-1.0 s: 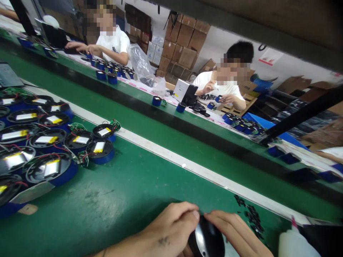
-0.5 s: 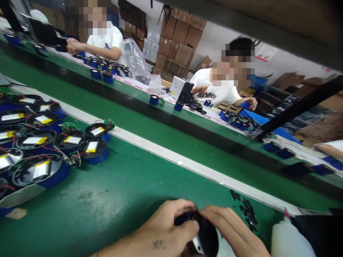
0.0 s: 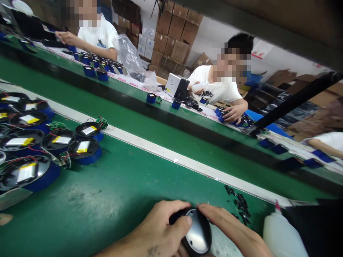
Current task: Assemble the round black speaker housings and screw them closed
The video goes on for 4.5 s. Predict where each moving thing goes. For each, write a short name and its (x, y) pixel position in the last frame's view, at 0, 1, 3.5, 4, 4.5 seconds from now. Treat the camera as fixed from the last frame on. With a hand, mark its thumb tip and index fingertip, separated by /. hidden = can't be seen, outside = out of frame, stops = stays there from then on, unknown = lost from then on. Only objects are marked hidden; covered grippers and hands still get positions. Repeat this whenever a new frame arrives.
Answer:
left hand: (194, 214)/(195, 205) (204, 220)/(192, 205) (194, 233)/(200, 221) (193, 232)/(200, 224) (201, 230)/(202, 217)

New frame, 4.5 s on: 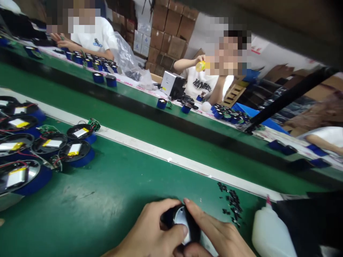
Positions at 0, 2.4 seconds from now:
round blue speaker housing with black cover: (181, 224) (190, 237)
left hand: (189, 227)/(193, 215) outside/(195, 217)
right hand: (190, 244)/(182, 199) outside/(181, 227)

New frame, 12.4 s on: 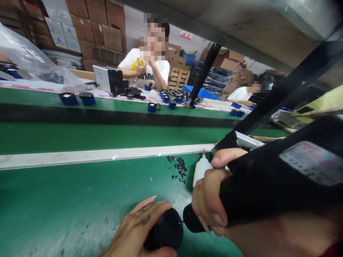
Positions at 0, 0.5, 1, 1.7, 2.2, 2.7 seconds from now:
round blue speaker housing with black cover: (165, 230) (163, 226) (162, 222) (167, 231) (164, 229) (166, 227)
black electric screwdriver: (273, 182) (329, 168) outside (237, 157) (232, 180) outside

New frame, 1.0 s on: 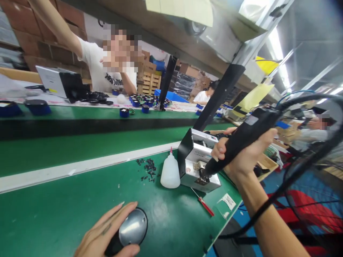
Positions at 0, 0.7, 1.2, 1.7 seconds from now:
round blue speaker housing with black cover: (129, 230) (135, 237) (128, 235) (133, 233)
black electric screwdriver: (242, 140) (146, 154) (139, 171) (263, 149)
left hand: (133, 243)/(135, 208) outside/(141, 208) (138, 256)/(143, 221) (134, 241)/(135, 208)
right hand: (282, 126)/(226, 135) (177, 127)/(122, 157) (138, 173)/(109, 190) (322, 143)/(232, 135)

